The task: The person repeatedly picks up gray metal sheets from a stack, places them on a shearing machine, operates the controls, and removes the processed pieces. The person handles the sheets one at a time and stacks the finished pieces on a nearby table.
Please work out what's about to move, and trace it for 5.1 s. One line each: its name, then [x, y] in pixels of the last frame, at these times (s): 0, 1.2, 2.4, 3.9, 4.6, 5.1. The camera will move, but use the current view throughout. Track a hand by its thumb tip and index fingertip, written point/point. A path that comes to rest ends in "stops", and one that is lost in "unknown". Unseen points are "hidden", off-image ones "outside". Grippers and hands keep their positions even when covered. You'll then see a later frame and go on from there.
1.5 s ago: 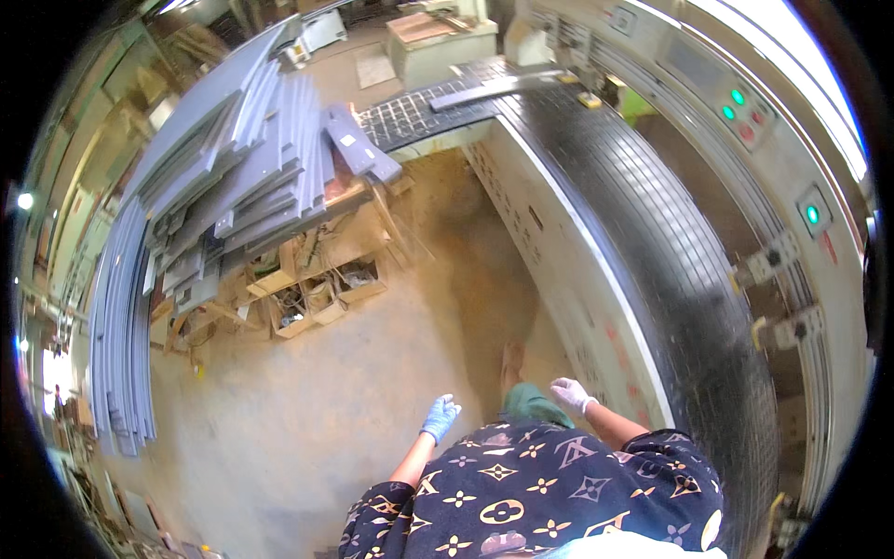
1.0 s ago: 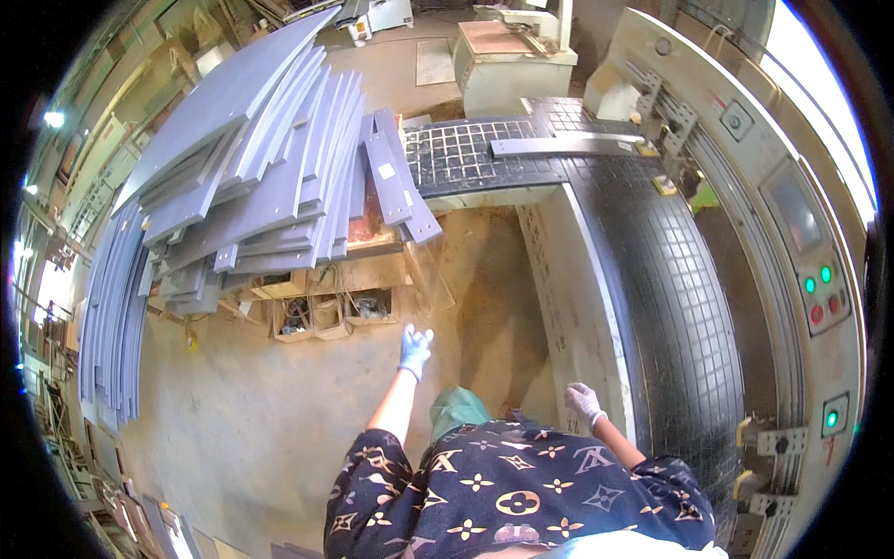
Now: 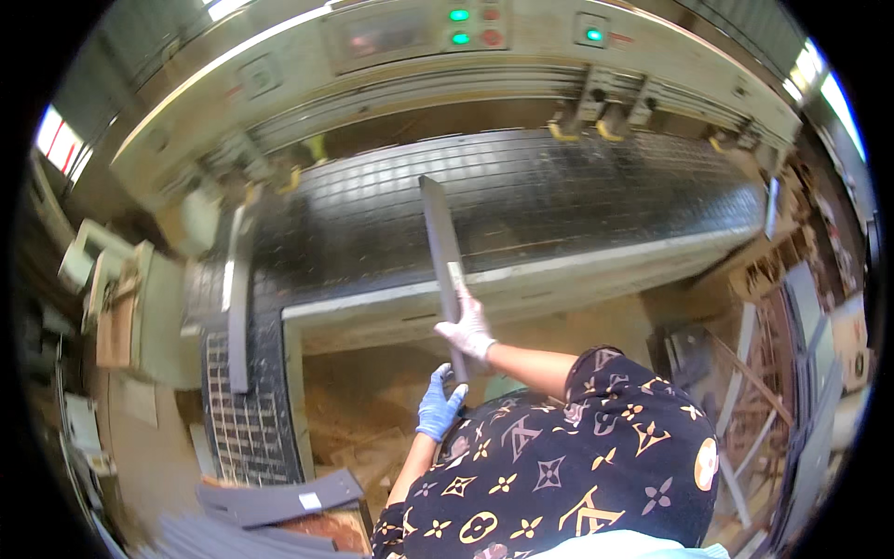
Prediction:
long gray strip with white label: [239, 300] [239, 300] [261, 284] [285, 323] [252, 263] [249, 262]
short gray strip with white label: [446, 266] [598, 193] stops
left hand: [462, 387]/[444, 370] [442, 387]/[431, 388] [273, 380]/[264, 388] [233, 347]/[214, 341] [262, 341]/[240, 331] [260, 353]/[239, 340]
right hand: [447, 327]/[466, 284] [610, 75]/[613, 70] [421, 313]/[420, 291] [360, 269]/[334, 258] [381, 309]/[381, 286] [419, 330]/[428, 310]

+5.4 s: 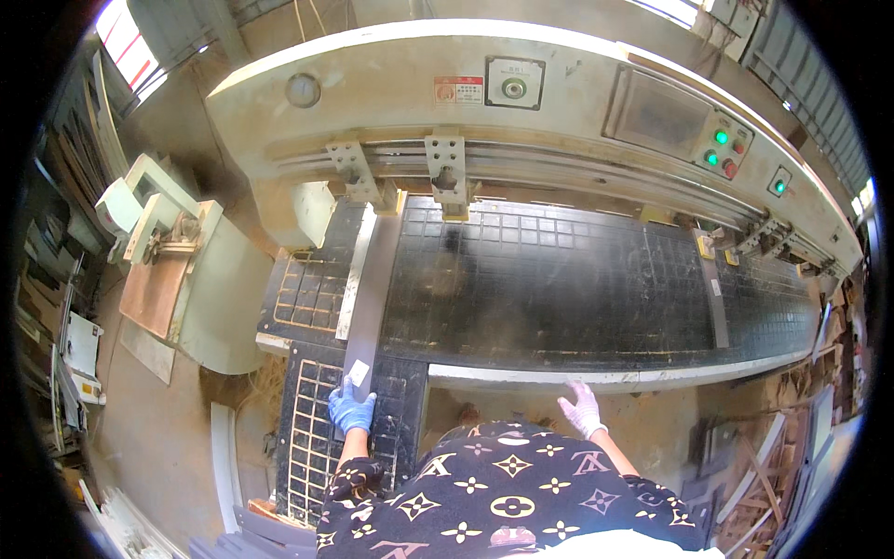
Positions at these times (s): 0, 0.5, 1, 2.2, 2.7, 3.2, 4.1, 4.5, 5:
long gray strip with white label: [370, 298] [372, 306] [374, 316] stops
short gray strip with white label: [715, 298] [715, 298] [715, 298] [693, 321] [698, 277] [730, 280] hidden hidden hidden
long gray strip with drilled holes: hidden hidden hidden hidden hidden hidden outside [346, 550] [358, 554]
left hand: [373, 400]/[344, 381] [461, 204]/[440, 163] [508, 166]/[501, 129] [542, 425]/[524, 409] [533, 486]/[507, 479] [543, 443]/[520, 433] [491, 517]/[466, 537] [452, 519]/[419, 553] [436, 551]/outside
right hand: [559, 404]/[567, 386] [559, 411]/[568, 393] [629, 426]/[638, 418] [675, 333]/[683, 313] [685, 276]/[693, 264] [757, 217]/[765, 203] [576, 376]/[564, 345] [568, 392]/[552, 353] [505, 424]/[473, 393]

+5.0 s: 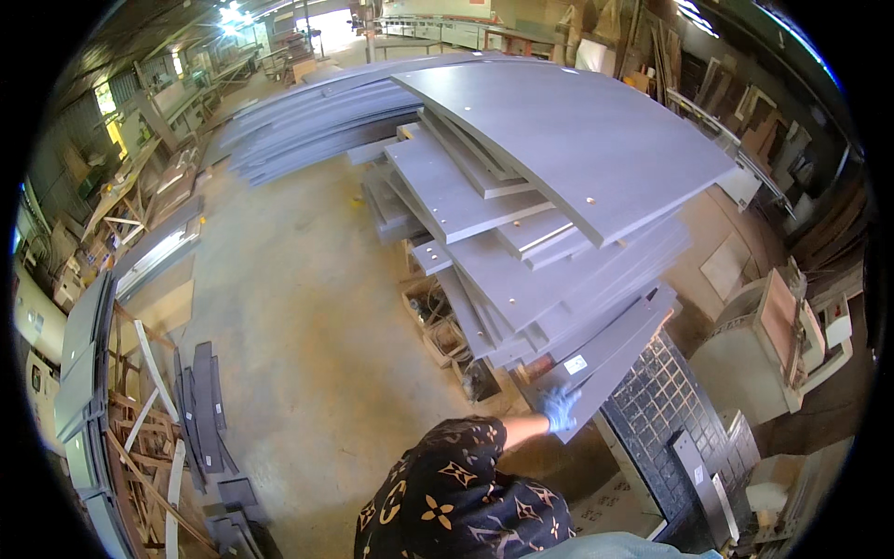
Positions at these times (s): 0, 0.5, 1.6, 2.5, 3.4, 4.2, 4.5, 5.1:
long gray strip with white label: [701, 486] [701, 486] [701, 486] [715, 513] [676, 556] outside outside outside
long gray strip with drilled holes: [615, 368] [625, 366] [608, 485] [675, 467] [635, 447] [677, 500] [693, 511] [709, 514]
left hand: [572, 421]/[577, 391] [574, 437]/[591, 416] [592, 513]/[627, 514] [671, 465]/[692, 435] [692, 336]/[697, 311] [672, 498]/[698, 486] [673, 489]/[695, 478] [704, 543]/[729, 532]
right hand: [579, 546]/[620, 544] outside outside [676, 482]/[689, 480] [626, 537]/[645, 543] outside outside outside

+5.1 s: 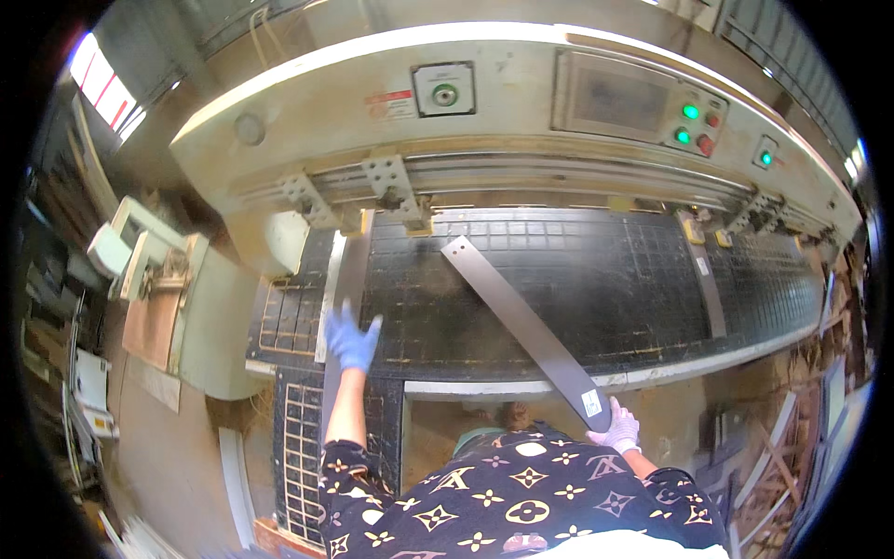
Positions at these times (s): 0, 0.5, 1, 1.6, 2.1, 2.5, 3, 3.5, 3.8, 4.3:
long gray strip with white label: [528, 330] [586, 389] [659, 476] [739, 499] [739, 499] hidden hidden hidden hidden hidden
short gray strip with white label: [705, 282] [705, 282] [705, 282] [705, 282] [705, 282] [709, 279] [692, 268] [741, 357] hidden hidden
gray strip with white label: [337, 550] [337, 550] [337, 550] [337, 550] [337, 550] [337, 550] [337, 550] [337, 550] [337, 550] [356, 534]
left hand: [381, 321]/[348, 298] [447, 150]/[427, 120] [562, 384]/[574, 349] [576, 382]/[573, 339] [590, 390]/[580, 348] [602, 378]/[585, 353] [602, 472]/[577, 487] [606, 474]/[580, 485] [523, 514]/[501, 539] [446, 529]/[424, 550]
right hand: [591, 436]/[618, 398] [554, 512]/[595, 505] [624, 504]/[627, 519] [689, 477]/[684, 480] [682, 418]/[688, 415] [682, 321]/[699, 302] [675, 291]/[684, 273] [720, 381]/[724, 360] [692, 395]/[691, 377] [658, 400]/[655, 388]

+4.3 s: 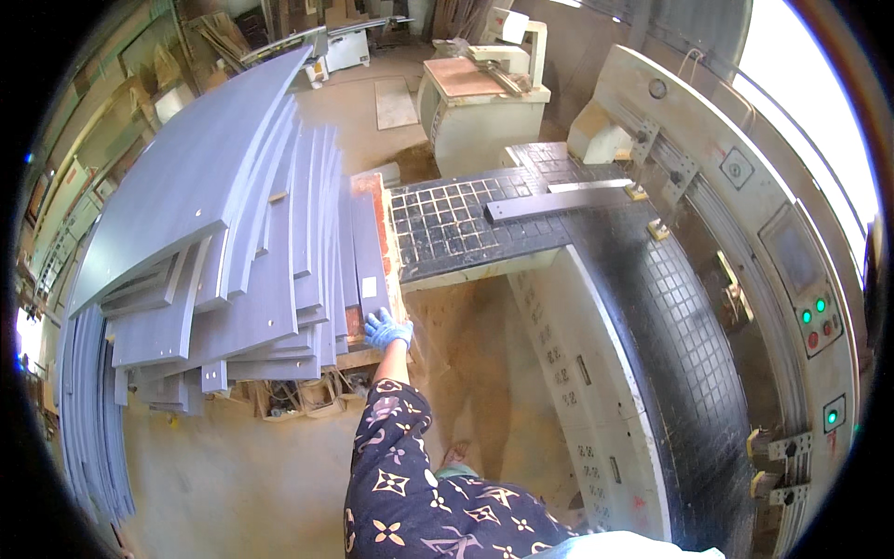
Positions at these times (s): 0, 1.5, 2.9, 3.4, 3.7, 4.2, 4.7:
gray strip with white label: [367, 259] [709, 507] [709, 494] stops
left hand: [411, 323]/[380, 309] [463, 435]/[460, 412] [478, 473]/[461, 454] [432, 416]/[412, 403] [420, 373]/[405, 356] [489, 275]/[484, 260] [495, 238]/[501, 235]
right hand: [580, 519]/[590, 513] [664, 512]/[682, 517] [765, 442]/[774, 432] [622, 436]/[636, 417] [608, 432]/[628, 417] [612, 422]/[624, 419] [618, 421]/[623, 421]

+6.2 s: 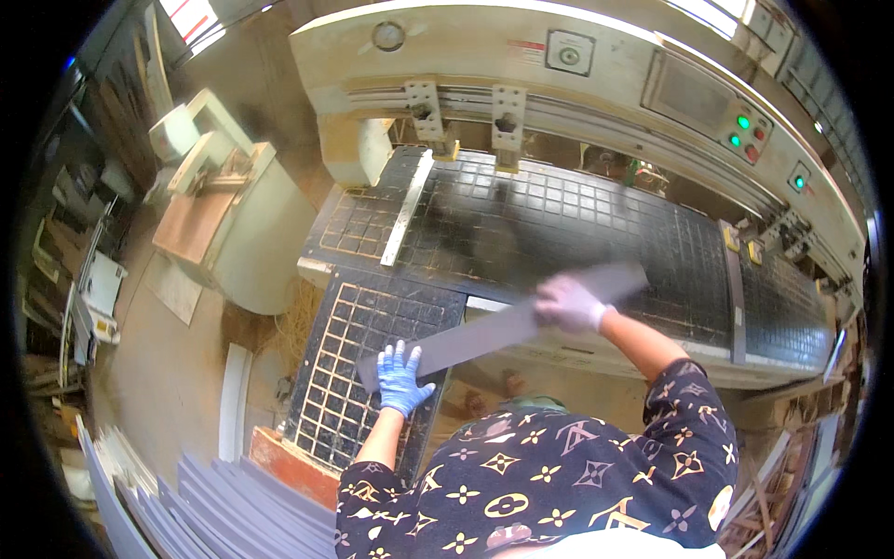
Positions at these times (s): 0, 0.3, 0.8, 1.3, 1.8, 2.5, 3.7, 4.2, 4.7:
long gray strip with drilled holes: [496, 330] [421, 288] [410, 256] stops
gray strip with white label: [735, 296] [735, 296] [735, 296] [735, 296] [735, 296] [735, 296] [735, 296] [636, 204] [640, 255]
left hand: [432, 386]/[415, 347] [409, 365]/[385, 344] [410, 314]/[387, 297] [437, 374]/[415, 356] [456, 375]/[447, 353] [539, 336]/[546, 319] [663, 320]/[669, 299] [621, 269]/[623, 251] [510, 270]/[502, 245]
right hand: [562, 321]/[541, 304] [527, 323]/[523, 297] [573, 347]/[578, 325] [574, 91]/[569, 64] [562, 303]/[568, 277] [588, 447]/[593, 450] [529, 479]/[523, 482] [600, 454]/[602, 457] [634, 299]/[660, 284]

